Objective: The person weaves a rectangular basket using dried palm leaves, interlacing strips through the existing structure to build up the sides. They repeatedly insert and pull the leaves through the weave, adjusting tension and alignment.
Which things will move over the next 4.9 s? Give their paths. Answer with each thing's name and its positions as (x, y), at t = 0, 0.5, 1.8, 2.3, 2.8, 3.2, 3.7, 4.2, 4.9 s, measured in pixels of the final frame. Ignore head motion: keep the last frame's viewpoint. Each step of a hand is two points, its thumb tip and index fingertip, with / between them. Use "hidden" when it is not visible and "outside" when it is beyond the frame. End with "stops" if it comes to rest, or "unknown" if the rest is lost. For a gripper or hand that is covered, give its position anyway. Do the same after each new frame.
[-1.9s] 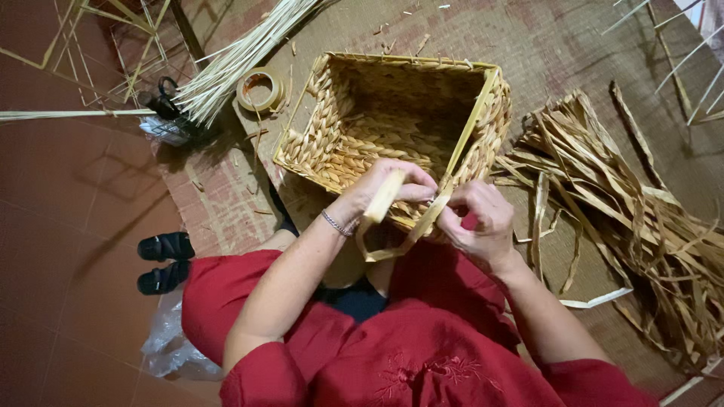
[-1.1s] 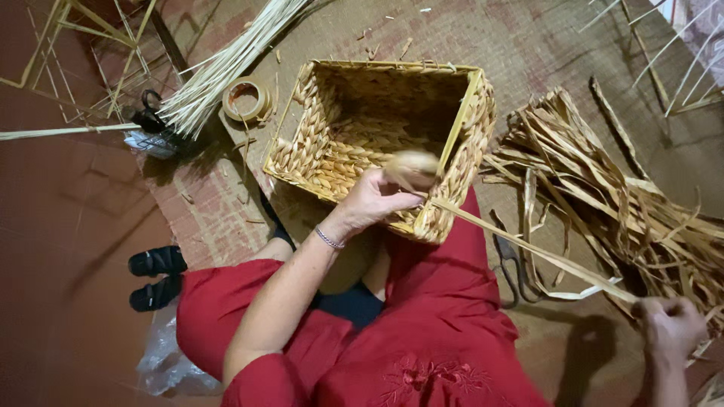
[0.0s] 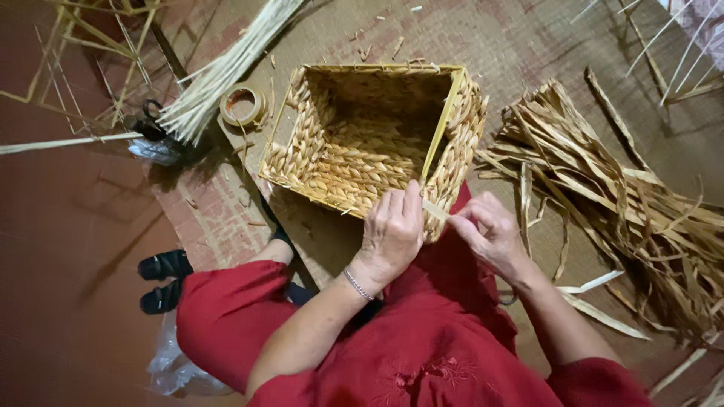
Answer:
rectangular woven basket: (376, 147) (375, 144) (378, 123) (387, 129) (388, 127) (387, 130) (387, 130) (375, 131) (369, 134)
dried palm leaf strip: (532, 283) (501, 281) (237, 162) (246, 179) (238, 145) (242, 109) (277, 130) (297, 118) (295, 132)
left hand: (415, 205)/(410, 182) (425, 212)/(415, 174) (113, 162)/(98, 162) (133, 184)/(112, 172) (319, 129)/(343, 139) (413, 166)/(411, 159) (420, 187)/(418, 178) (422, 188)/(420, 183) (416, 188)/(417, 176)
right hand: (451, 222)/(452, 222) (477, 257)/(471, 264) (444, 167)/(450, 149) (443, 177)/(454, 163) (437, 181)/(448, 165) (440, 182)/(447, 163) (440, 192)/(446, 166) (432, 189)/(444, 179) (441, 200)/(440, 181)

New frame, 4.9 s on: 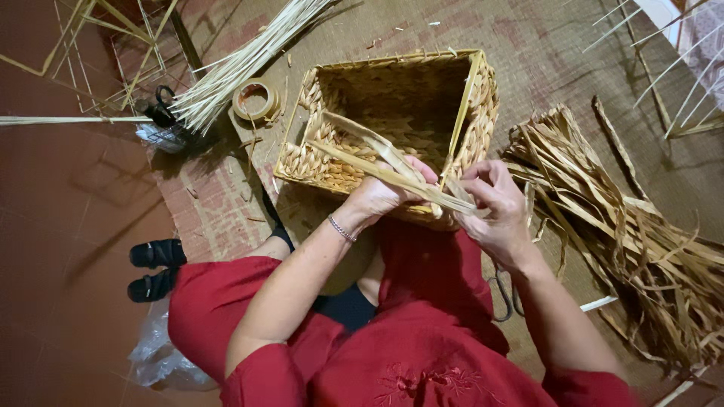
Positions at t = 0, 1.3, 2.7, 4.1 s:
rectangular woven basket: (388, 136) (394, 140) (409, 139) (395, 144)
dried palm leaf strip: (316, 127) (557, 291) (513, 295) (276, 105)
left hand: (428, 193)/(431, 181) (444, 204)/(443, 190) (448, 219)/(440, 190) (242, 81)/(253, 84)
right hand: (454, 207)/(455, 187) (655, 356)/(665, 371) (491, 251)/(481, 256) (456, 193)/(467, 185)

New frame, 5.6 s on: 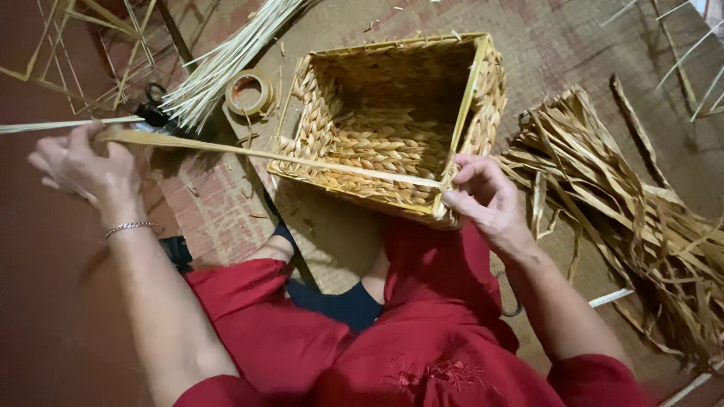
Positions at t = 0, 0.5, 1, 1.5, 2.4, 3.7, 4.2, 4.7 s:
dried palm leaf strip: (249, 151) (282, 99) (289, 97) (321, 94) (320, 121) (578, 284) (534, 287) (528, 289)
left hand: (112, 134)/(105, 131) (389, 177)/(386, 159) (424, 194)/(420, 182) (433, 194)/(426, 183) (428, 198)/(427, 190) (441, 206)/(437, 185) (444, 209)/(435, 191) (441, 205)/(440, 188)
right hand: (451, 197)/(463, 184) (449, 200)/(466, 187) (442, 201)/(460, 190) (442, 199)/(454, 166) (450, 206)/(456, 207) (681, 354)/(704, 368) (495, 237)/(486, 220) (457, 235)/(471, 238)

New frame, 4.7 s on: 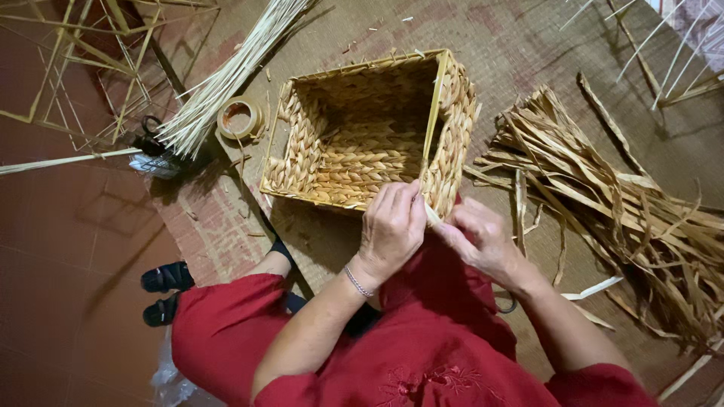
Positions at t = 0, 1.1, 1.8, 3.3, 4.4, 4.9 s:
dried palm leaf strip: (509, 271) (447, 260) (223, 175) (207, 182) (309, 103) (310, 136)
left hand: (420, 198)/(417, 182) (408, 199)/(409, 187) (183, 170)/(188, 164) (384, 178)/(381, 172) (421, 196)/(413, 183) (419, 198)/(412, 185)
right hand: (440, 227)/(454, 229) (428, 191)/(440, 170) (430, 194)/(437, 173) (430, 196)/(435, 185) (431, 200)/(437, 192) (431, 207)/(430, 197)

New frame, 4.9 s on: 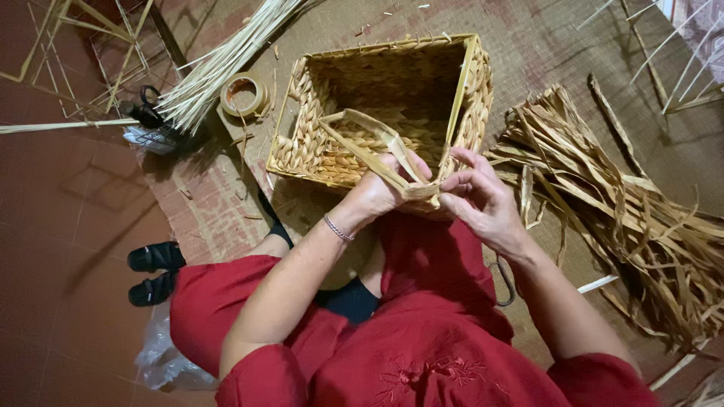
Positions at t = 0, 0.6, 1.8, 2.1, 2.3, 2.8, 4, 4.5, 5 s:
rectangular woven basket: (382, 122) (381, 125) (384, 125) (394, 127) (385, 123) (391, 119) (347, 183) (349, 213) (343, 219)
dried palm leaf strip: (326, 119) (319, 132) (513, 274) (514, 271) (482, 238) (492, 276) (320, 178) (231, 154) (214, 134)
left hand: (432, 190)/(425, 176) (428, 184)/(420, 174) (441, 207)/(435, 195) (441, 210)/(437, 198) (438, 208)/(435, 191) (441, 223)/(432, 185) (336, 166)/(352, 170) (252, 121)/(279, 113) (127, 142)/(124, 131)
right hand: (445, 199)/(444, 189) (447, 205)/(451, 202) (587, 286)/(591, 268) (473, 225)/(467, 216) (454, 219)/(465, 223) (462, 249)/(463, 249) (430, 160)/(434, 124) (419, 149)/(412, 115) (409, 136)/(408, 123)

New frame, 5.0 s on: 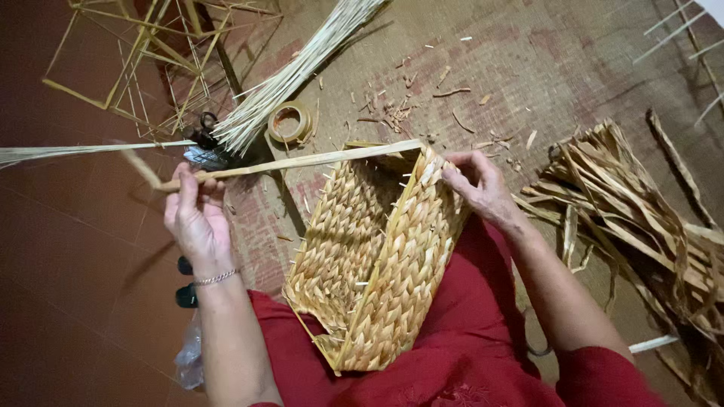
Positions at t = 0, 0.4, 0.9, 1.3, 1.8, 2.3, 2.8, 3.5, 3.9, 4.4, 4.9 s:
rectangular woven basket: (376, 254) (369, 257) (367, 257) (368, 262) (367, 264) (365, 263) (363, 266) (357, 263) (356, 261) (357, 255) (356, 254)
dried palm leaf strip: (260, 168) (260, 160) (264, 165) (249, 191) (252, 175) (271, 114) (283, 131) (301, 136) (293, 124) (412, 109) (483, 204)
left hand: (185, 176)/(183, 165) (181, 157)/(104, 165) (170, 167)/(158, 170) (312, 142)/(339, 159) (395, 170)/(391, 159) (412, 171)/(406, 154) (407, 171)/(409, 156) (410, 167)/(411, 155) (418, 170)/(419, 157) (417, 175)/(410, 146) (415, 175)/(413, 146)
right hand: (447, 175)/(447, 161) (426, 165)/(423, 144) (427, 166)/(426, 147) (428, 160)/(423, 148) (424, 164)/(421, 154) (422, 171)/(427, 152) (426, 176)/(434, 164) (419, 179)/(423, 167) (420, 179)/(427, 178) (514, 211)/(516, 201) (652, 285)/(647, 294)

